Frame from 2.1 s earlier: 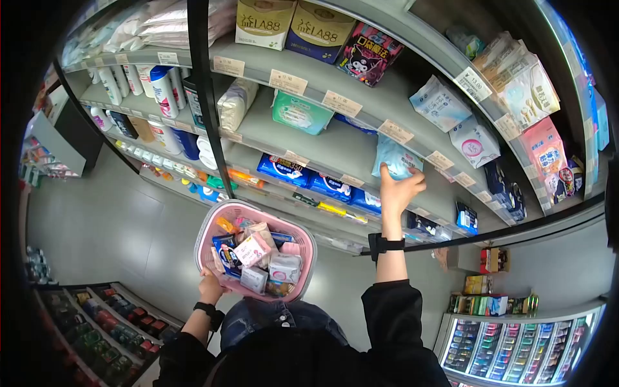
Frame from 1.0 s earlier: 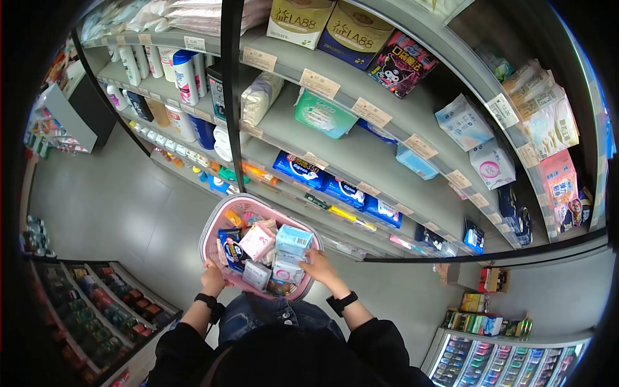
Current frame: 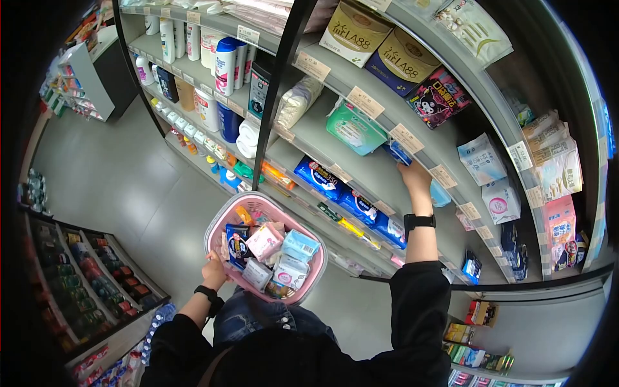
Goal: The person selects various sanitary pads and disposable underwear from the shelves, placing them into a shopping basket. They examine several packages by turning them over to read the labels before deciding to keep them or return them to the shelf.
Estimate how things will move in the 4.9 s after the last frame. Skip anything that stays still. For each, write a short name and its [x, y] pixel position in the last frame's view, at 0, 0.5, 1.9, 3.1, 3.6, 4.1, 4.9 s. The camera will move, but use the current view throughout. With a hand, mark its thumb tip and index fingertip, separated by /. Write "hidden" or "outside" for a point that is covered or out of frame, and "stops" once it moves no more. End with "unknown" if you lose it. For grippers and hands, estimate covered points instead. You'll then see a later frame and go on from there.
dark blue sanitary pad pack: [398, 153] [390, 174] [256, 274] stops
dark blue sanitary pad pack: hidden hidden hidden hidden [383, 215] [260, 234] [233, 238]
left hand: [231, 281]/[207, 255] [231, 281]/[207, 255] [230, 281]/[207, 256] [231, 282]/[205, 256] [230, 281]/[207, 256] [231, 281]/[206, 256] [237, 340]/[257, 322]
right hand: [397, 164]/[411, 147] [403, 196]/[409, 178] [392, 186]/[401, 172] [408, 159]/[417, 151] [383, 235]/[408, 208] [269, 239]/[274, 233] [410, 383]/[391, 384]

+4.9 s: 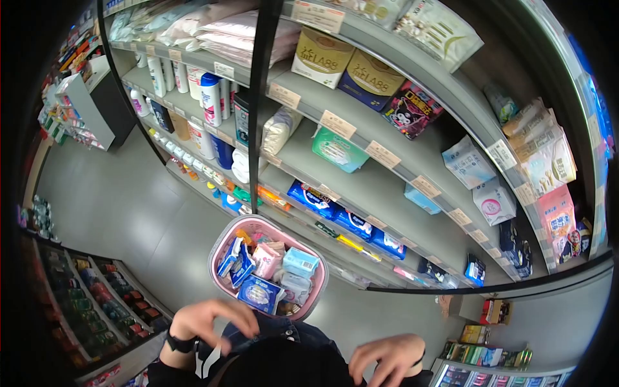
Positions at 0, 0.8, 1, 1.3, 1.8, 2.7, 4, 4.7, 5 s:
green sanitary pad pack: [339, 150] [339, 150] [339, 150] [339, 150] [339, 150] [340, 152] [263, 243] stops
left hand: [233, 353]/[251, 337] outside outside outside [205, 368]/[225, 375] [213, 335]/[223, 317] [255, 253]/[269, 240] [267, 254]/[270, 227] [269, 253]/[271, 225]
right hand: outside outside outside outside [352, 270]/[354, 260] [360, 166]/[367, 160] [329, 298]/[329, 292] [339, 303]/[339, 298] [333, 301]/[333, 297]

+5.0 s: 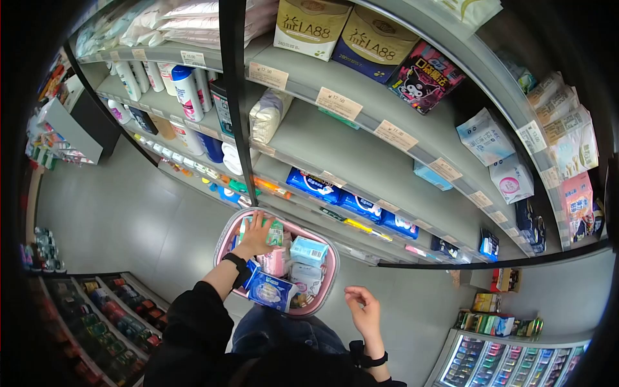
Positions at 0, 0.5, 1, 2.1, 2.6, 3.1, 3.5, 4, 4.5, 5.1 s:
left hand: [274, 248]/[273, 218] [296, 134]/[304, 115] [261, 240]/[261, 240] [246, 265]/[246, 265] [244, 265]/[246, 265] [262, 258]/[264, 258] [274, 275]/[275, 274] [310, 303]/[312, 302] [322, 310]/[325, 310] [375, 302]/[368, 289]
right hand: [348, 296]/[348, 291] [366, 299]/[365, 293] [391, 298]/[390, 298] [381, 294]/[381, 293] [372, 299]/[373, 297] [374, 306]/[374, 305] [400, 293]/[399, 290] [423, 266]/[420, 265] [421, 249]/[418, 250] [422, 296]/[414, 290]

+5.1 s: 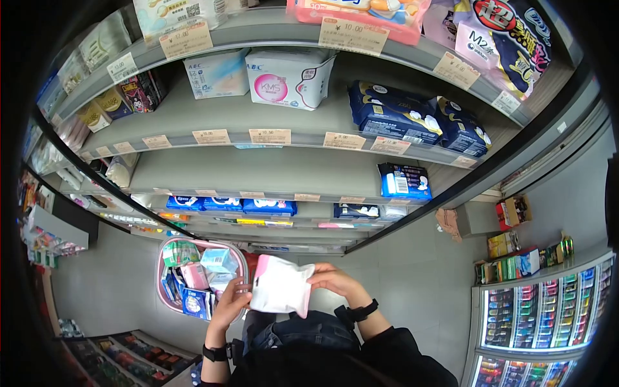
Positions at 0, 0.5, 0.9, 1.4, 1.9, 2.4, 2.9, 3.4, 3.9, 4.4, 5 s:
white and pink underwear pouch: [281, 285] [233, 299] [221, 303] [229, 301] [227, 310] [215, 332] [196, 330] [158, 328] [131, 310] [182, 292] [202, 294]
white and blue underwear pouch: hidden hidden hidden [349, 234] [246, 290] [217, 309] [194, 310] [159, 316] [132, 291] [163, 284] [178, 282]
left hand: [247, 294]/[241, 281] [231, 311]/[228, 297] [219, 310]/[219, 301] [220, 305]/[219, 294] [223, 303]/[224, 288] [207, 308]/[215, 297] [204, 312]/[204, 295] [176, 316]/[182, 300] [147, 297]/[144, 279] [190, 292]/[195, 280] [204, 291]/[207, 279]
right hand: [309, 278]/[298, 273] [354, 228]/[352, 229] [359, 221]/[357, 222] [357, 246]/[358, 248] [285, 296]/[287, 296] [257, 314]/[260, 313] [228, 322]/[238, 320] [189, 339]/[198, 336] [221, 339]/[222, 332] [218, 347]/[220, 341] [225, 347]/[226, 342]

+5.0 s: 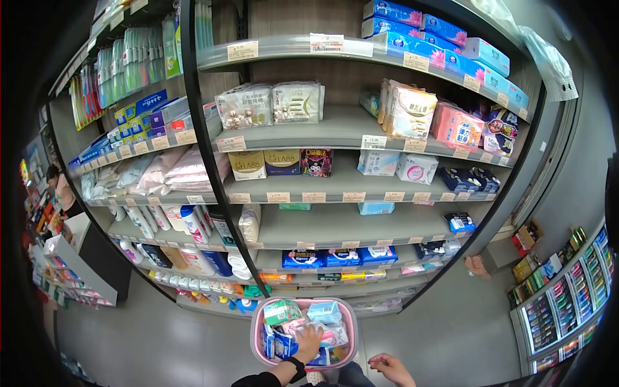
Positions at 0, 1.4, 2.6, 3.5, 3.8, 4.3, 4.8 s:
gold and white LA88 box: [248, 165] [253, 166] [251, 180] [252, 167] [255, 167] hidden hidden
left hand: [316, 339]/[319, 327] [263, 171]/[242, 142] [265, 186]/[238, 175] [262, 161]/[242, 149] [259, 157]/[247, 145] [275, 168]/[271, 145] [278, 170]/[277, 147]
right hand: [372, 365]/[370, 362] [408, 331]/[403, 328] [382, 324]/[379, 321] [396, 318]/[393, 314] [393, 319]/[389, 312] [391, 319]/[388, 316] [388, 320]/[385, 316]

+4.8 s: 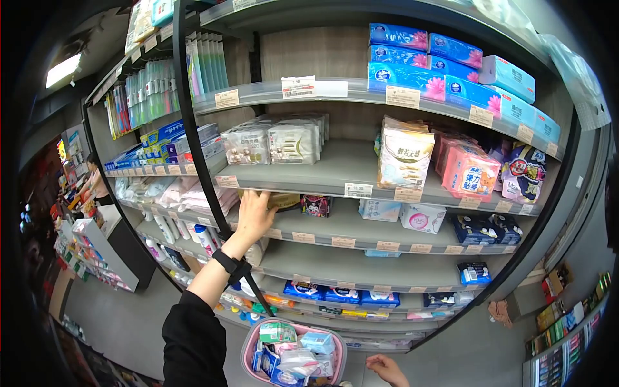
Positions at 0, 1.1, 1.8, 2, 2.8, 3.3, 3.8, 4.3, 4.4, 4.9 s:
left hand: [271, 208]/[269, 186] [268, 196]/[270, 187] [285, 207]/[284, 193] [293, 207]/[293, 191] [244, 324]/[243, 321] [236, 376]/[236, 375] [239, 374]/[238, 373] [243, 373]/[242, 373] [245, 373]/[245, 371] [249, 373]/[249, 373]
right hand: [367, 365]/[366, 361] [368, 366]/[367, 362] [369, 367]/[368, 363] [368, 366]/[367, 363] [351, 276]/[353, 261] [313, 200]/[325, 192] [321, 204]/[327, 194] [316, 200]/[324, 194] [316, 201]/[324, 194] [345, 214]/[350, 198]

